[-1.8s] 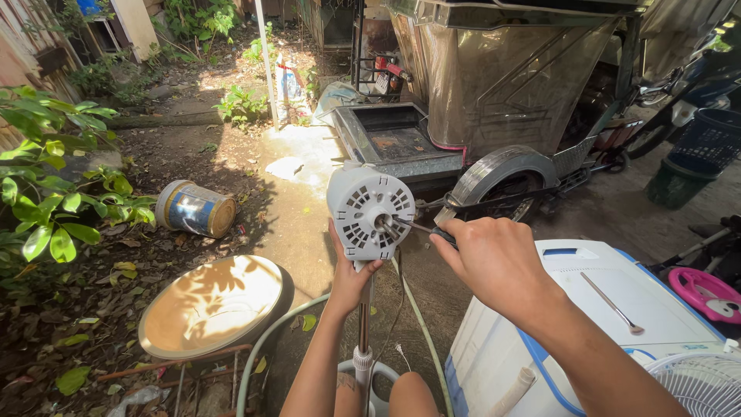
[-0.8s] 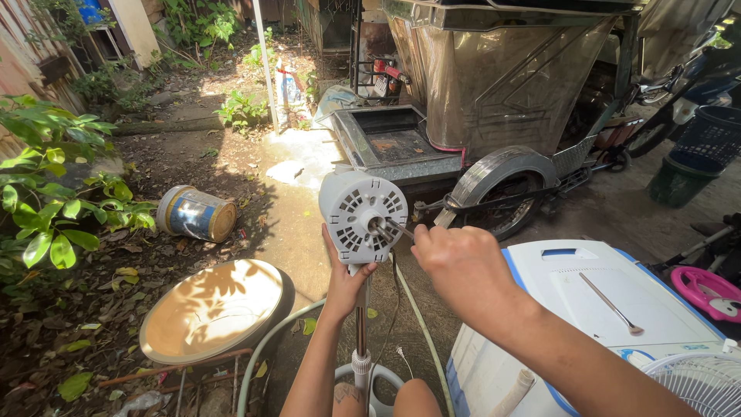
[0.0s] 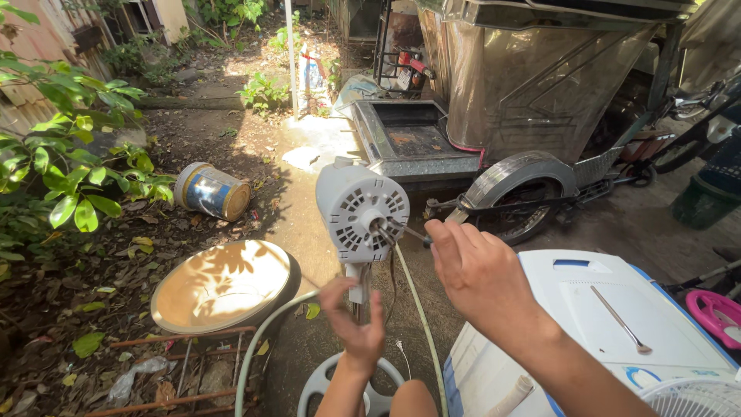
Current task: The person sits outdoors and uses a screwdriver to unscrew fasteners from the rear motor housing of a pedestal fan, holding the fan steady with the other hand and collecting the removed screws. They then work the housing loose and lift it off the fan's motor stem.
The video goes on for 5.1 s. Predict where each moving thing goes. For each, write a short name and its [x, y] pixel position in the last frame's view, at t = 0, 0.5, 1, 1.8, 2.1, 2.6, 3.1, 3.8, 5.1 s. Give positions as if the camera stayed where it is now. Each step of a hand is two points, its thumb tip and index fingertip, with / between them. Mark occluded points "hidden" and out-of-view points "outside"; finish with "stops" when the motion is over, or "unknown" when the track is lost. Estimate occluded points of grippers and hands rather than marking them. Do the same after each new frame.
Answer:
black-handled screwdriver: [425, 240] [444, 254] [441, 253] [443, 255] [435, 248] [431, 252] stops
left hand: [380, 288]/[347, 274] [435, 256]/[442, 228] [430, 258]/[439, 232] [442, 261]/[451, 239] [451, 272]/[464, 245] [447, 274]/[443, 261] [440, 279]/[455, 251] [443, 274]/[438, 262] [441, 278]/[448, 257]
right hand: [434, 249]/[432, 221] [439, 260]/[460, 250] [450, 271]/[475, 267] [456, 272]/[480, 266] [457, 280]/[475, 265] [444, 284]/[466, 272] [452, 288]/[459, 272] [447, 292]/[456, 275] [441, 290]/[454, 274]

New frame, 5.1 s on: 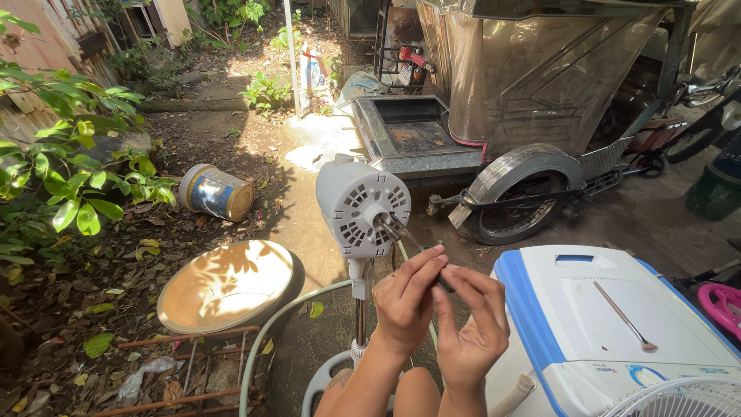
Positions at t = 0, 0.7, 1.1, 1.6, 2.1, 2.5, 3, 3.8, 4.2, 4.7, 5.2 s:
right hand: [435, 289]/[448, 272] [446, 292]/[458, 275] [442, 293]/[470, 274] [447, 286]/[462, 275] [451, 282]/[477, 265] [450, 282]/[465, 263] [454, 287]/[452, 269] [459, 283]/[461, 268] [446, 278]/[467, 268] [464, 286]/[458, 271] [447, 272]/[463, 263]

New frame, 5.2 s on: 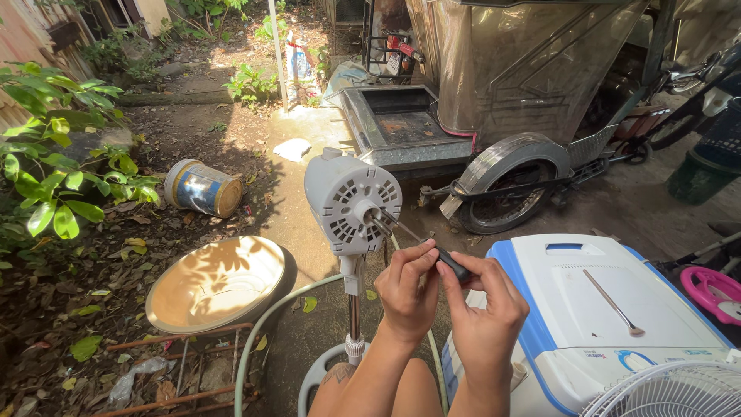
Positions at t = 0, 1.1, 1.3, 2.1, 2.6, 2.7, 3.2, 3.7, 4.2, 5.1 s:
black-handled screwdriver: [426, 243] [433, 265] [423, 271] [404, 262] [399, 249] [400, 249] stops
left hand: [438, 259]/[431, 252] [413, 269]/[408, 263] [411, 271]/[402, 261] [409, 278]/[390, 261] [396, 257]/[405, 231] [397, 257]/[404, 230] [395, 257]/[404, 233] [395, 254]/[402, 230] [394, 258]/[399, 232] [406, 258]/[399, 240]
right hand: [440, 266]/[456, 256] [451, 294]/[459, 274] [443, 301]/[450, 281] [422, 288]/[430, 261] [407, 271]/[428, 238] [407, 266]/[427, 251] [412, 277]/[418, 255] [415, 273]/[424, 251] [399, 275]/[432, 258] [412, 270]/[433, 256]

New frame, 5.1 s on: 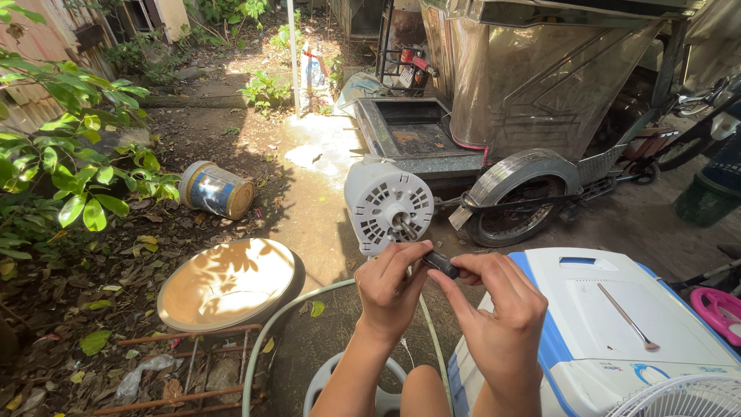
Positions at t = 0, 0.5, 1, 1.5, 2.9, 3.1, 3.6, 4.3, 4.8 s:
left hand: [429, 263]/[425, 245] [429, 270]/[433, 242] [432, 272]/[425, 248] [421, 269]/[438, 247] [423, 266]/[425, 244] [426, 263]/[424, 242] [426, 269]/[428, 220] [425, 272]/[422, 223] [422, 267]/[423, 252]
right hand: [438, 274]/[459, 261] [446, 285]/[441, 267] [439, 286]/[455, 271] [452, 293]/[449, 275] [429, 281]/[451, 255] [435, 287]/[441, 258] [443, 290]/[433, 258] [436, 281]/[439, 257] [414, 285]/[460, 242]

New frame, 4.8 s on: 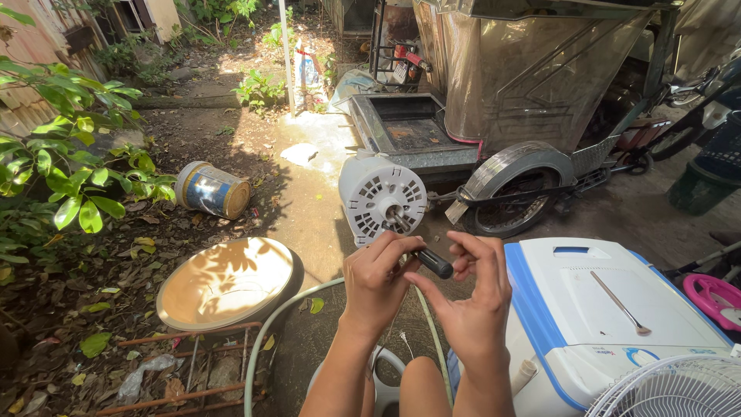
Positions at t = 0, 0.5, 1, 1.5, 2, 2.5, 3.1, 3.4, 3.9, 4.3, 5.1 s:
black-handled screwdriver: [420, 254] [420, 256] [425, 262] [424, 263] [430, 265] [427, 267] [429, 252] [462, 269] [420, 239] [417, 235] [409, 241]
white pedestal fan: [379, 219] [379, 219] [379, 219] [379, 219] [379, 219] [379, 219] [379, 219] [379, 219] [381, 220] [382, 220] [381, 196]
left hand: [417, 259]/[418, 243] [418, 258]/[414, 240] [421, 271]/[422, 249] [421, 280]/[429, 239] [423, 270]/[428, 250] [418, 270]/[429, 244] [416, 265]/[392, 232] [396, 265]/[373, 245] [379, 246]/[350, 213] [380, 245]/[350, 210] [403, 254]/[404, 215]
right hand: [409, 276]/[453, 232] [424, 272]/[433, 255] [417, 277]/[448, 254] [429, 285]/[432, 266] [416, 271]/[440, 255] [425, 278]/[430, 247] [439, 266]/[453, 249] [489, 281]/[501, 271] [430, 255]/[451, 242] [428, 249]/[447, 237] [404, 249]/[415, 230]

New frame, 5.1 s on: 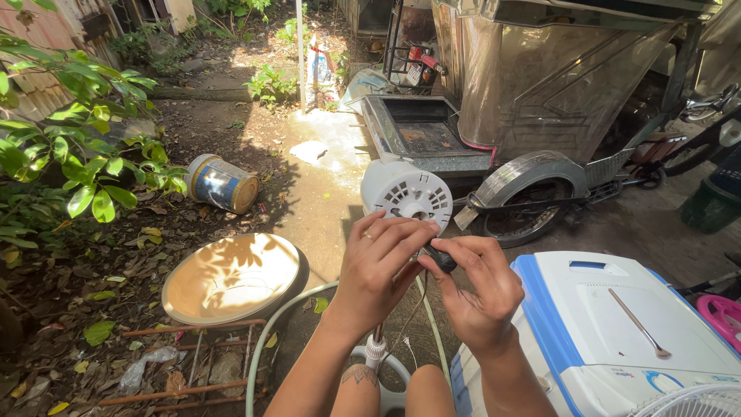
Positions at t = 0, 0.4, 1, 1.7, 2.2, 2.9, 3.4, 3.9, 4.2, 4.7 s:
left hand: [423, 263]/[428, 224] [421, 248]/[429, 230] [423, 241]/[427, 219] [430, 251]/[432, 231] [430, 257]/[444, 233] [427, 252]/[433, 223] [427, 255]/[437, 234] [423, 267]/[443, 236] [429, 267]/[436, 245] [419, 280]/[438, 240]
right hand: [425, 258]/[439, 239] [423, 263]/[428, 240] [440, 262]/[448, 238] [436, 267]/[459, 248] [447, 279]/[441, 255] [441, 266]/[455, 245] [431, 268]/[465, 242] [436, 279]/[440, 260] [418, 283]/[449, 261] [430, 278]/[444, 263]

